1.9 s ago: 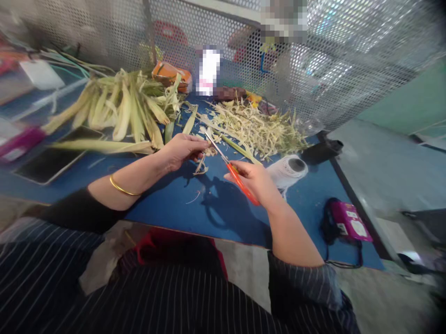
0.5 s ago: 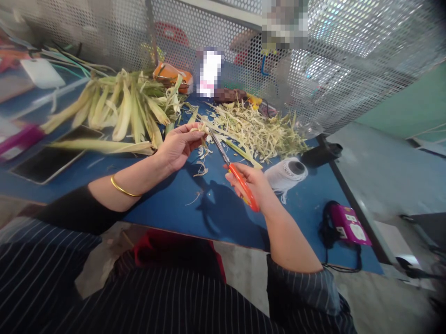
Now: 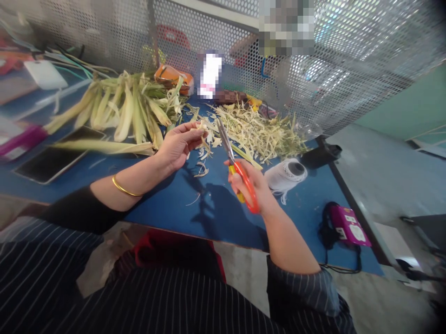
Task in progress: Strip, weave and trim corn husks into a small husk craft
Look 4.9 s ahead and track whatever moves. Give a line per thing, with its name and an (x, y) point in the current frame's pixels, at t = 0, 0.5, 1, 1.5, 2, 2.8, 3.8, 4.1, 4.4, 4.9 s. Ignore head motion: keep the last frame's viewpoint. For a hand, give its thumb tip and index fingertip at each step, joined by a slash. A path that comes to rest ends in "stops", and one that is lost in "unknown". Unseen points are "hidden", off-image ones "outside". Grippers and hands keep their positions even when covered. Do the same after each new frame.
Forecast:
red and yellow scissors: (235, 168) (228, 171) (228, 172) (225, 172) (224, 172) (231, 173) (237, 173) (234, 173) (246, 164) (229, 173)
small woven husk craft: (203, 129) (203, 129) (205, 131) (204, 133) (205, 133) (204, 135) (204, 135) (204, 133) (201, 131) (212, 139)
left hand: (206, 132)/(200, 127) (205, 133)/(199, 127) (207, 138)/(202, 130) (207, 139)/(202, 132) (208, 137)/(203, 131) (205, 140)/(202, 134) (205, 143)/(200, 128) (205, 141)/(197, 123) (205, 137)/(195, 121) (213, 142)/(206, 138)
right hand: (230, 174)/(225, 166) (227, 176)/(220, 174) (228, 174)/(220, 174) (217, 176)/(219, 181) (217, 175)/(217, 180) (242, 164)/(217, 179) (250, 154)/(222, 177) (242, 160)/(220, 179) (259, 159)/(229, 166) (229, 179)/(234, 173)

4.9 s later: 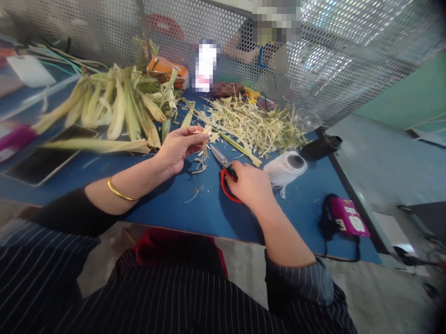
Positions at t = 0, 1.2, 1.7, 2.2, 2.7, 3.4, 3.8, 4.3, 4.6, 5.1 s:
small woven husk craft: (208, 134) (234, 147) (226, 155) (222, 151) (222, 155) (219, 148) (220, 150) (213, 144) stops
left hand: (209, 137)/(202, 133) (213, 140)/(213, 135) (226, 163)/(223, 163) (224, 159)/(220, 160) (227, 156)/(221, 168) (222, 149)/(214, 159) (223, 158)/(217, 158) (218, 150)/(213, 149) stops
right hand: (228, 174)/(232, 168) (241, 142)/(243, 147) (230, 148)/(232, 155) (225, 149)/(226, 151) (225, 152)/(227, 159) (226, 150)/(226, 157) (215, 161)/(220, 168) (218, 164)/(221, 166) (222, 160)/(227, 165) (228, 152)/(230, 158)

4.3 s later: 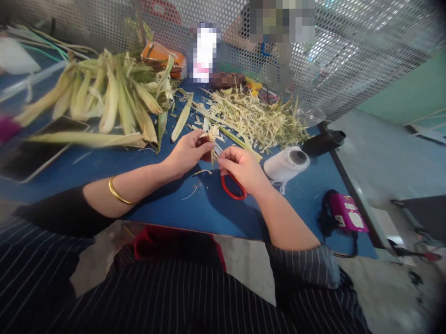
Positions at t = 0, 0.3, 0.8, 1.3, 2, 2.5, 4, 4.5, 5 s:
small woven husk craft: (213, 138) (213, 139) (212, 139) (216, 144) (220, 145) (219, 147) (208, 141) (209, 144) (205, 140)
left hand: (218, 145)/(212, 144) (218, 145)/(211, 145) (218, 144)/(210, 146) (220, 152)/(215, 151) (219, 156)/(215, 148) (224, 158)/(216, 163) (220, 145)/(214, 146) (219, 150)/(214, 151) (216, 144)/(211, 144)
right hand: (217, 160)/(221, 162) (222, 155)/(227, 161) (228, 147)/(230, 153) (227, 151)/(228, 156) (221, 153)/(223, 157) (221, 152)/(223, 157) (219, 152)/(220, 159) (220, 158)/(218, 162) (224, 156)/(221, 161)

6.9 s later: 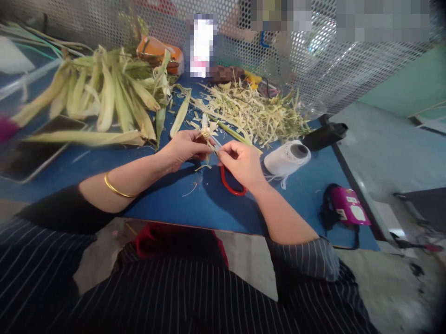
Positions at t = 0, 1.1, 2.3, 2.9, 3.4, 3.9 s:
small woven husk craft: (207, 136) (211, 134) (221, 155) (218, 160) (217, 158) (216, 150)
left hand: (217, 151)/(215, 145) (218, 144)/(210, 148) (224, 163)/(214, 169) (221, 163)/(214, 168) (224, 163)/(216, 166) (222, 148)/(211, 154)

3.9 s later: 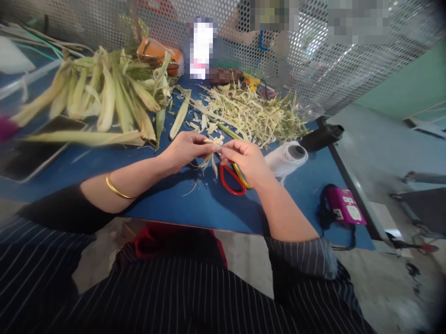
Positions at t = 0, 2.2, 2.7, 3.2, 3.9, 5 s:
long pale green husk strip: (233, 135) (233, 135) (233, 135) (233, 135) (233, 135) (244, 112)
left hand: (221, 148)/(210, 154) (211, 134)/(211, 144) (211, 140)/(212, 146) (198, 129)/(200, 132) (173, 124)/(169, 127) (196, 136)/(195, 139)

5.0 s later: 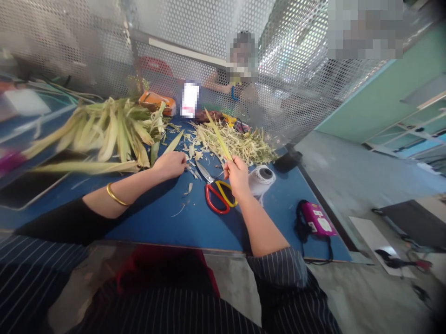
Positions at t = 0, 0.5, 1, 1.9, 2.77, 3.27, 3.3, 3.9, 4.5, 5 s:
long pale green husk strip: (222, 145) (212, 157) (208, 164) (209, 168) (222, 161) (221, 162) (221, 163) (202, 167) (190, 155) (178, 146)
left hand: (186, 163)/(185, 165) (206, 158)/(213, 149) (199, 166)/(197, 169) (199, 172)/(199, 172) (189, 166)/(188, 175) (204, 170)/(199, 166) (206, 173)/(201, 171) (202, 169)/(201, 174) (189, 160)/(190, 161) (176, 146)/(178, 147)
right hand: (228, 161)/(226, 164) (219, 163)/(217, 169) (221, 160)/(216, 163) (215, 164)/(216, 169) (239, 157)/(237, 162) (232, 157)/(230, 166) (230, 158)/(228, 167) (199, 173)/(205, 180) (220, 172)/(227, 158) (220, 193)/(218, 175)

